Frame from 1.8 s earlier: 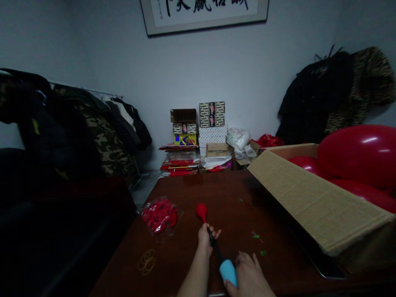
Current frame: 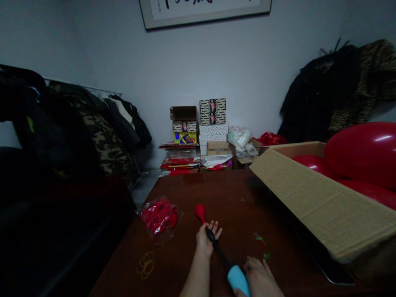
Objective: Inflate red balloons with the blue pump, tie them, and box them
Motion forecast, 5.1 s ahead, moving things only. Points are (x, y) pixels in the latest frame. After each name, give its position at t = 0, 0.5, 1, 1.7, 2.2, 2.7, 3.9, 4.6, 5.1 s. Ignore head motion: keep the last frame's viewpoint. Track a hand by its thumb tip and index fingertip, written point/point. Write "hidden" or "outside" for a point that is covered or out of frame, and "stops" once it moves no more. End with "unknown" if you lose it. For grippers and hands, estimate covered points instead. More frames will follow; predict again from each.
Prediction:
blue and black hand pump: (231, 271) (224, 262) (236, 275) (225, 263) (240, 283) (227, 267) (234, 279) (225, 264) (241, 289)
right hand: (239, 289)/(242, 268) (222, 262)/(228, 248) outside/(247, 283) (222, 267)/(228, 250) (251, 296)/(250, 289) (229, 280)/(233, 268) unknown

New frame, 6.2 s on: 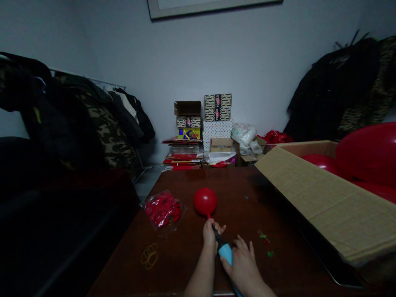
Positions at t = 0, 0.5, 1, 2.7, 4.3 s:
blue and black hand pump: (227, 257) (243, 283) (240, 277) stops

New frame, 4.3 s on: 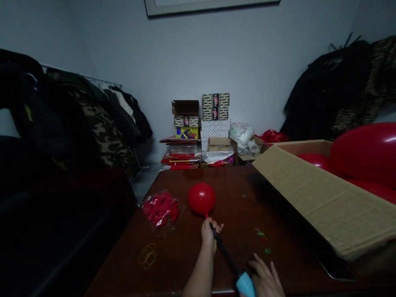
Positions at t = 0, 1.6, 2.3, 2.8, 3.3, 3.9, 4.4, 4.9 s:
blue and black hand pump: (239, 273) (238, 273) (226, 254) (243, 284) (236, 269) (228, 258) (244, 281) (237, 271)
right hand: (243, 291)/(246, 280) (247, 290)/(248, 284) (226, 262)/(231, 253) unknown

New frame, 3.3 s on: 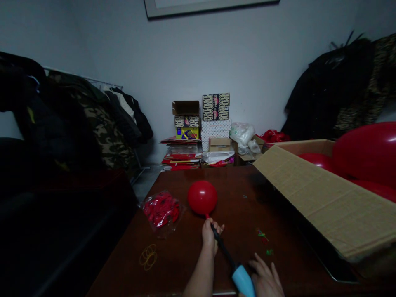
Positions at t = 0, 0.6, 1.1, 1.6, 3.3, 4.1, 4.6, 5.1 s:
blue and black hand pump: (237, 271) (229, 259) (245, 283) (238, 272) (239, 274) (234, 265) (245, 283) (238, 269)
right hand: (242, 292)/(245, 279) (230, 266)/(235, 257) unknown

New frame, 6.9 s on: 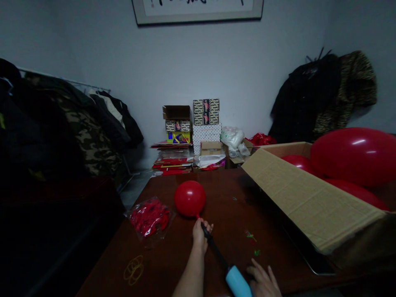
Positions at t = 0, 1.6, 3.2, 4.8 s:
blue and black hand pump: (230, 271) (224, 263) (224, 264) (222, 260)

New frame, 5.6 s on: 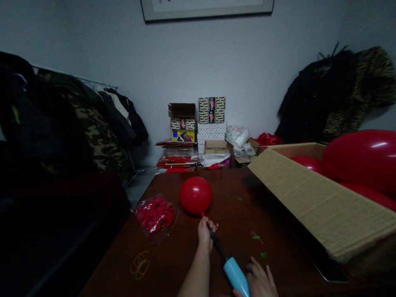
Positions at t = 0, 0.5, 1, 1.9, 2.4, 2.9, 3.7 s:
blue and black hand pump: (230, 263) (238, 280) (226, 259) (234, 272) (237, 282) (226, 261) (233, 270)

